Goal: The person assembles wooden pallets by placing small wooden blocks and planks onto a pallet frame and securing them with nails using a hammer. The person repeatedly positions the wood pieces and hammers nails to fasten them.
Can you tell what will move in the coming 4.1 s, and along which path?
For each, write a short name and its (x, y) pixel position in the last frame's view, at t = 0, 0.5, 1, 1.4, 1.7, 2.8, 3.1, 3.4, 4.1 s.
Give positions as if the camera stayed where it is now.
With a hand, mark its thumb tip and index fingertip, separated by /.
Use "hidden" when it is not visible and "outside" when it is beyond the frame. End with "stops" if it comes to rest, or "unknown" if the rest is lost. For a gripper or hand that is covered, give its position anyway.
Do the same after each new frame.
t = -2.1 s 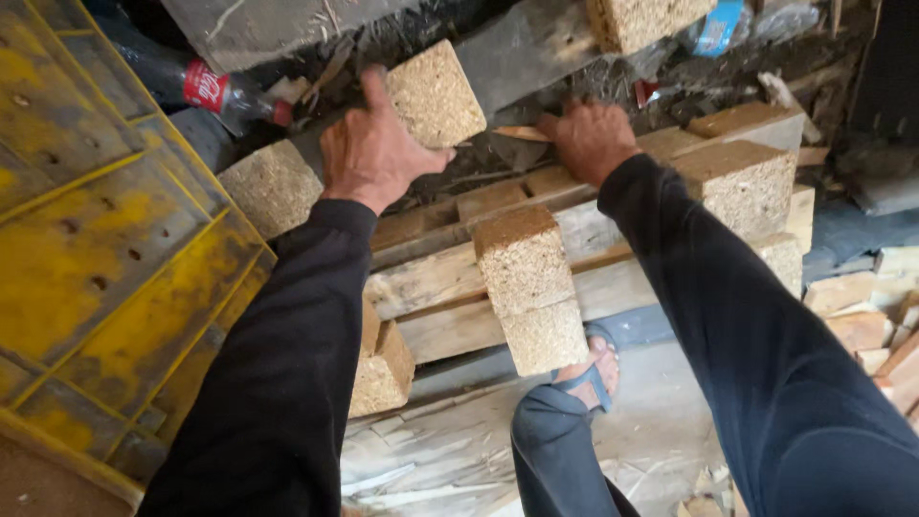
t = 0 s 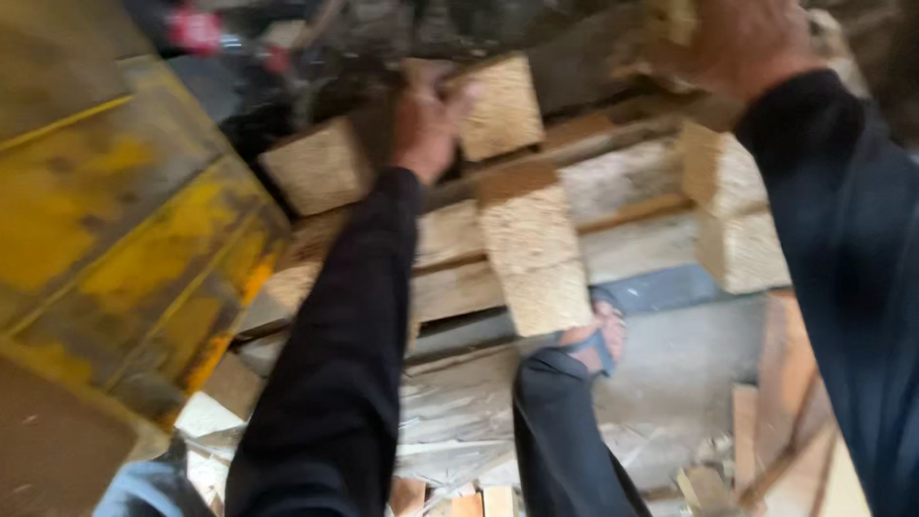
dark plank with three attached blocks: (495, 112) (475, 105) (549, 139) (549, 139) (549, 139) hidden hidden hidden hidden
left hand: (496, 67)/(457, 42) (486, 60)/(453, 36) (453, 240)/(462, 265) (527, 504)/outside unknown

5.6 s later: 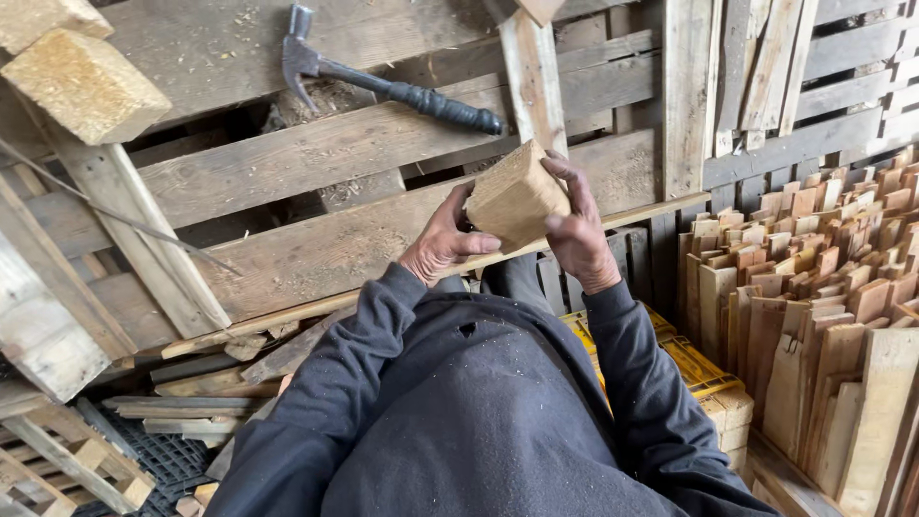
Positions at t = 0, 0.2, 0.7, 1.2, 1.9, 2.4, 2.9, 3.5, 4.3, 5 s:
chipboard block: (517, 197) (542, 186) (602, 170) (505, 208) (497, 221) stops
chipboard block: (86, 86) (86, 86) (86, 86) (86, 86) (86, 86) (108, 80) (356, 195) (376, 215) (364, 260) (363, 257)
chipboard block: (43, 17) (43, 17) (43, 17) (43, 17) (43, 17) (43, 17) hidden hidden hidden outside
handful of nails: hidden hidden hidden hidden hidden hidden hidden hidden (327, 248) (363, 225)
left hand: (497, 244)/(486, 179) (538, 231)/(489, 178) (556, 181)/(545, 184) (474, 201)/(463, 181) (339, 160)/(296, 150) (160, 110)/(25, 59) (337, 222)/(340, 216) (367, 242)/(336, 229) (354, 233)/(360, 232) outside
right hand: (552, 222)/(544, 161) (588, 180)/(570, 153) (625, 161)/(611, 148) (528, 240)/(529, 223) (482, 209)/(485, 188) (453, 203)/(456, 194) (414, 194)/(402, 135) (431, 229)/(397, 178) (427, 293)/(420, 257) (376, 270)/(370, 227)

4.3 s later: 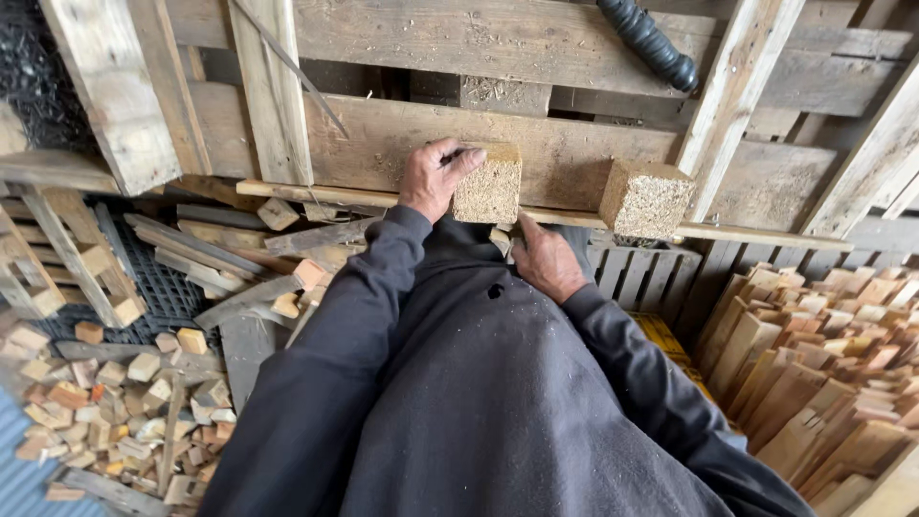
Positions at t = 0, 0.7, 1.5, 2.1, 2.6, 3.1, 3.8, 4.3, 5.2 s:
chipboard block: hidden outside (697, 44) (811, 207) (788, 228) (829, 218) (881, 239) (881, 239) hidden
light brown wooden plank: outside outside outside outside outside outside outside (703, 120) (625, 200)
handful of nails: (449, 155) (509, 145) (597, 129) (639, 163) (666, 184) (679, 182) hidden hidden hidden
left hand: (489, 150)/(486, 153) outside (606, 66)/(622, 91) (694, 254)/(695, 197) (681, 184)/(677, 164) (696, 178)/(694, 159) (727, 165)/(724, 158) (689, 40)/(666, 52) (629, 257)/(603, 248)
right hand: (515, 244)/(522, 205) (488, 199)/(501, 152) (701, 105)/(697, 67) (740, 233)/(809, 182) (740, 252)/(758, 179) (742, 236)/(784, 151) outside (740, 328)/(734, 317) (821, 253)/(851, 225)

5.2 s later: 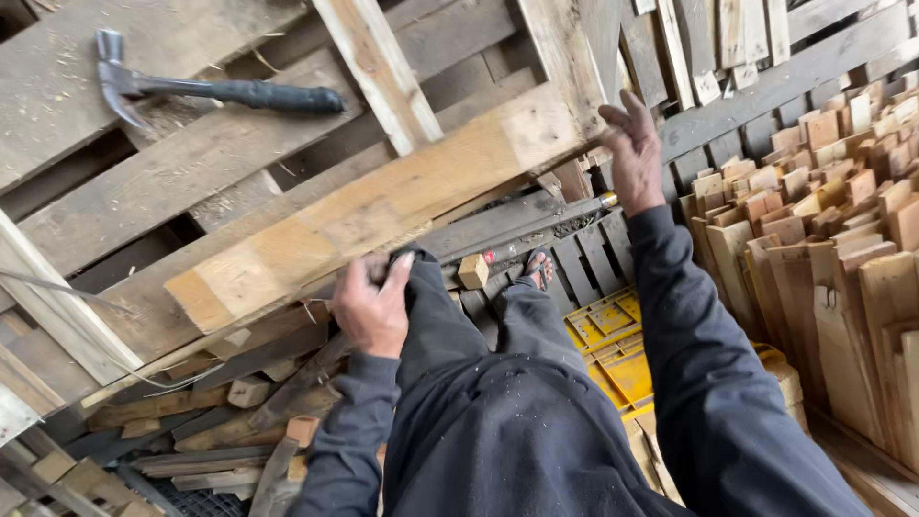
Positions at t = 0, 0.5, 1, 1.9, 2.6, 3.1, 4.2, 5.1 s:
light brown wooden plank: (381, 205) (402, 198) (411, 205) (414, 204) (419, 204) (416, 201) (382, 210) (382, 210)
claw hammer: (215, 90) (215, 90) (215, 90) (215, 90) (215, 90) (215, 90) (215, 90) (213, 32)
handful of nails: hidden hidden hidden hidden hidden hidden (305, 226) (272, 168)
left hand: (406, 251)/(380, 257) (467, 222)/(430, 130) (476, 223)/(438, 136) (524, 206)/(487, 130) (510, 200)/(479, 132) (477, 228)/(425, 136) (307, 201)/(306, 192) (281, 175)/(280, 165)
right hand: (601, 133)/(617, 93) (499, 195)/(555, 142) (496, 205)/(556, 158) (484, 201)/(551, 160) (557, 210)/(571, 193) (553, 165)/(556, 162) (546, 126)/(565, 102) (305, 97)/(322, 79)

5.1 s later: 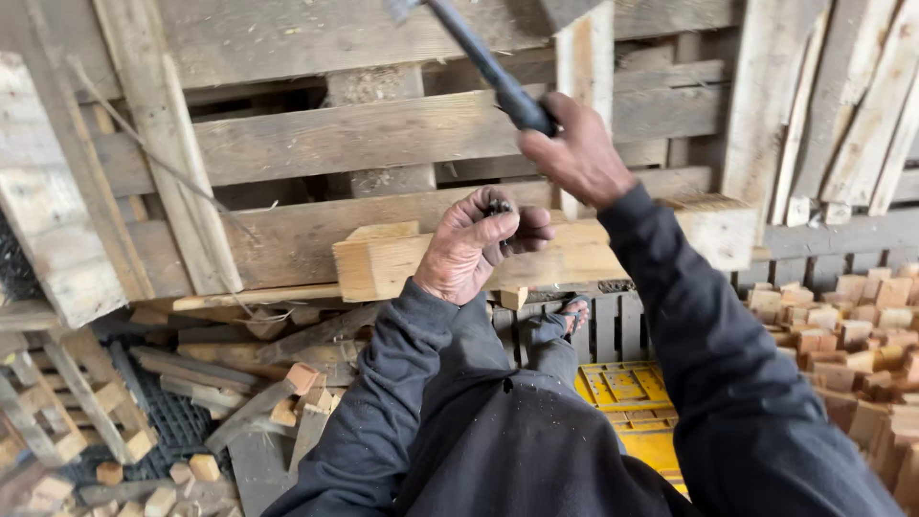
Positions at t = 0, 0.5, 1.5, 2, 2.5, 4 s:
claw hammer: (488, 65) (736, 375) (849, 394) outside outside (699, 341)
handful of nails: (500, 210) (676, 242) (688, 233) (675, 192) (672, 186) (686, 226)
left hand: (506, 220)/(508, 210) (709, 247)/(702, 246) (701, 226)/(704, 215) (686, 192)/(694, 182) (682, 189)/(692, 173) (703, 202)/(698, 202)
right hand: (526, 142)/(541, 129) (693, 394)/(686, 400) (785, 416)/(753, 402) outside outside (679, 364)/(662, 371)

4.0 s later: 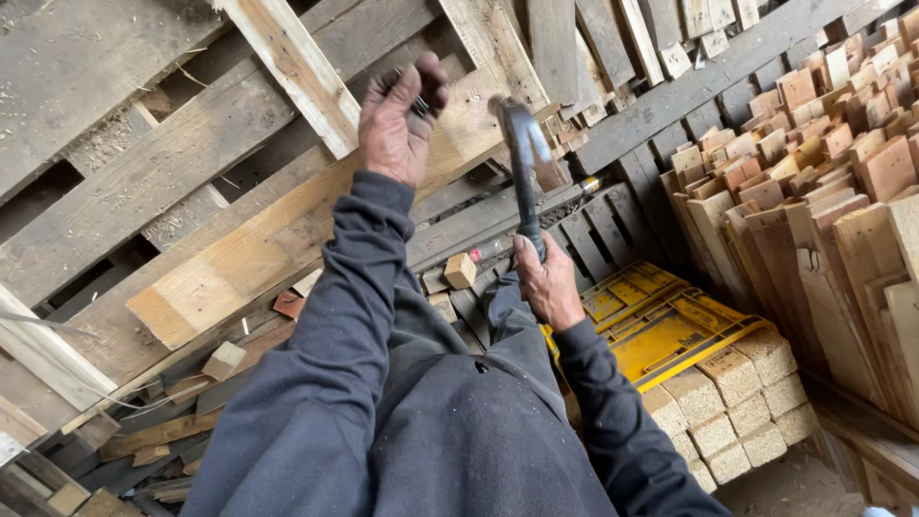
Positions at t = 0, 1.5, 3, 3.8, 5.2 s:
light brown wooden plank: (319, 215) (319, 215) (319, 215) (319, 215) (326, 193)
claw hammer: (527, 208) (531, 215) (547, 194) (466, 202) (416, 285)
handful of nails: (415, 101) (455, 135) hidden (296, 259) hidden
left hand: (407, 68)/(409, 72) (483, 133)/(482, 124) (405, 87)/(396, 62) (312, 238)/(293, 234) (359, 238)/(283, 170)
right hand: (520, 239)/(520, 256) (536, 260)/(535, 264) (545, 246)/(546, 264) (480, 237)/(496, 246) (453, 303)/(465, 273)

